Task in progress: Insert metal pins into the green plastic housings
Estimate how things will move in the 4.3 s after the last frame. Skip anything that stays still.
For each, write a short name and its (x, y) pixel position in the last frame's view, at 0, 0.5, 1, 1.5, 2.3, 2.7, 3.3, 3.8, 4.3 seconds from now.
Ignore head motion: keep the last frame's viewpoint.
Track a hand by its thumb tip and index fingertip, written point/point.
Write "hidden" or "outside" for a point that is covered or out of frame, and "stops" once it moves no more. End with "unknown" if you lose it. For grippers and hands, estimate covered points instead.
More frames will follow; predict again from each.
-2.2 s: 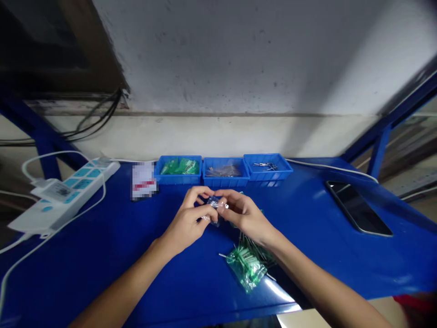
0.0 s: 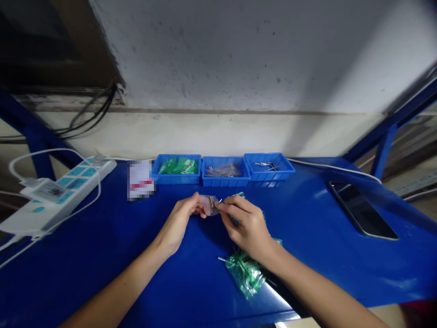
small clear plastic bag: (209, 205) (216, 199) (228, 170) hidden hidden hidden hidden hidden hidden
thin metal pin: hidden hidden (219, 207) (218, 204) (218, 211) (221, 214) (213, 218) (217, 211) (217, 215)
left hand: (203, 197)/(210, 210) (208, 209)/(217, 207) (214, 212)/(214, 208) (209, 204)/(210, 213) (209, 207)/(211, 215) (216, 217)/(219, 213) (204, 207)/(205, 217) (208, 207)/(211, 204) (209, 209)/(211, 218)
right hand: (225, 213)/(211, 209) (224, 200)/(220, 206) (245, 178)/(239, 171) (246, 181)/(223, 200) (225, 203)/(226, 217) (227, 200)/(230, 223) (220, 222)/(226, 232) (223, 215)/(227, 228) (219, 222)/(223, 225)

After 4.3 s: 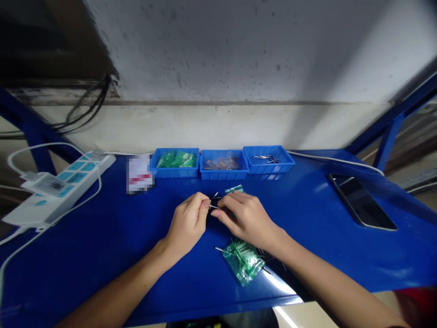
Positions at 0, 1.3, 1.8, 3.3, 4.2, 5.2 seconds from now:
thin metal pin: (215, 194) (215, 194) (215, 194) (215, 194) (211, 205) (214, 208)
left hand: (206, 201)/(208, 210) (212, 202)/(213, 202) (212, 205)/(213, 211) (212, 198)/(210, 212) (207, 202)/(207, 204) (213, 201)/(210, 215)
right hand: (215, 213)/(219, 216) (222, 205)/(223, 207) (217, 226)/(221, 223) (221, 208)/(221, 209) (247, 178)/(248, 176) (218, 207)/(218, 208)

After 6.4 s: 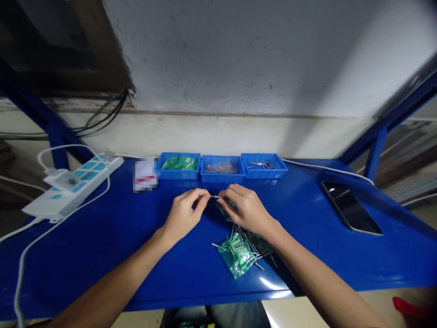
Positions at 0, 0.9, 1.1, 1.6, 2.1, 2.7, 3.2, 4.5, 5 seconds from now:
thin metal pin: (214, 197) (215, 201) (213, 201) (215, 201) (259, 168) hidden hidden hidden hidden
small green bag of parts: (228, 210) (228, 210) (228, 210) (228, 210) (228, 210) (214, 201) (218, 199) (188, 166) (191, 161)
left hand: (208, 198)/(210, 199) (207, 199)/(211, 202) (207, 199)/(212, 198) (207, 197)/(209, 206) (223, 211)/(225, 209) (207, 195)/(210, 196) (206, 197)/(213, 199) (193, 168)/(189, 164) (195, 161)/(191, 157)
right hand: (220, 201)/(219, 200) (219, 207)/(216, 202) (220, 201)/(218, 201) (220, 203)/(218, 203) (254, 171)/(257, 171) (223, 192)/(220, 192) (220, 196)/(221, 183) (238, 187)/(228, 185) (236, 191)/(238, 181)

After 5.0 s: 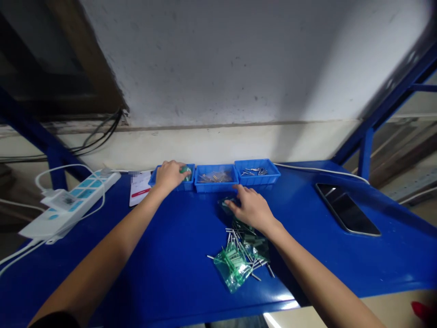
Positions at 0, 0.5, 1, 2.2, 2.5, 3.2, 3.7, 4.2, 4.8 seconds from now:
small green bag of parts: (227, 205) (221, 196) (215, 201) (206, 213) (206, 213) (204, 213) (205, 218) (205, 216) (199, 204)
left hand: (189, 172)/(186, 168) (205, 200)/(210, 210) (205, 208)/(209, 204) (204, 206)/(210, 205) (204, 207)/(210, 205) (203, 208)/(210, 207) (204, 210)/(213, 209) (203, 211)/(212, 208) (194, 199)/(199, 196)
right hand: (230, 199)/(232, 189) (228, 197)/(222, 192) (217, 196)/(215, 209) (207, 230)/(204, 222) (207, 231)/(204, 222) (206, 231)/(203, 223) (206, 234)/(204, 227) stops

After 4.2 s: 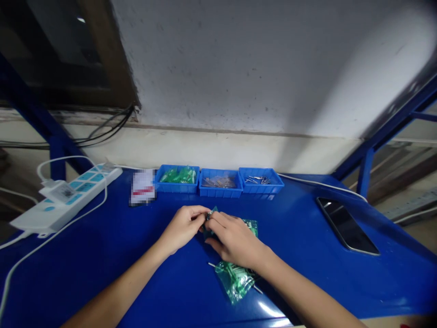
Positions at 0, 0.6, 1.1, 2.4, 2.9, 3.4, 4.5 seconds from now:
small green bag of parts: (210, 221) (205, 209) (207, 213) (212, 216) (211, 219) (210, 214) (213, 204)
left hand: (208, 216)/(217, 214) (200, 203)/(204, 200) (203, 207)/(207, 205) (210, 216)/(216, 215) (212, 219)/(216, 216) (208, 213)/(211, 209) (206, 211)/(209, 206)
right hand: (209, 240)/(208, 232) (208, 238)/(206, 232) (208, 243)/(202, 239) (214, 244)/(201, 245) (217, 240)/(210, 236) (219, 230)/(211, 232) (217, 216)/(218, 217)

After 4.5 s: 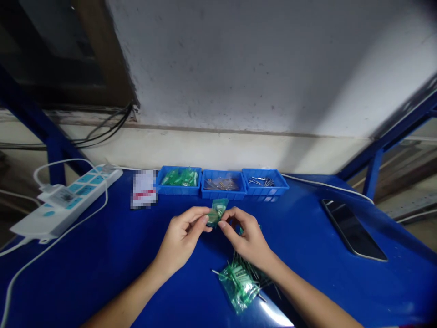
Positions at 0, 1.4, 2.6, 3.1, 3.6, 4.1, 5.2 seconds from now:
small green bag of parts: (217, 212) (224, 221) (214, 208) (192, 176) (192, 172) hidden hidden
left hand: (210, 220)/(213, 214) (213, 231)/(226, 227) (210, 216)/(214, 220) (191, 177)/(188, 185) (197, 178)/(195, 171) (234, 243)/(233, 238) (217, 215)/(218, 217)
right hand: (221, 224)/(222, 226) (231, 224)/(225, 211) (227, 236)/(211, 232) (244, 205)/(238, 224) (249, 213)/(246, 235) (247, 208)/(246, 220) (239, 204)/(236, 220)

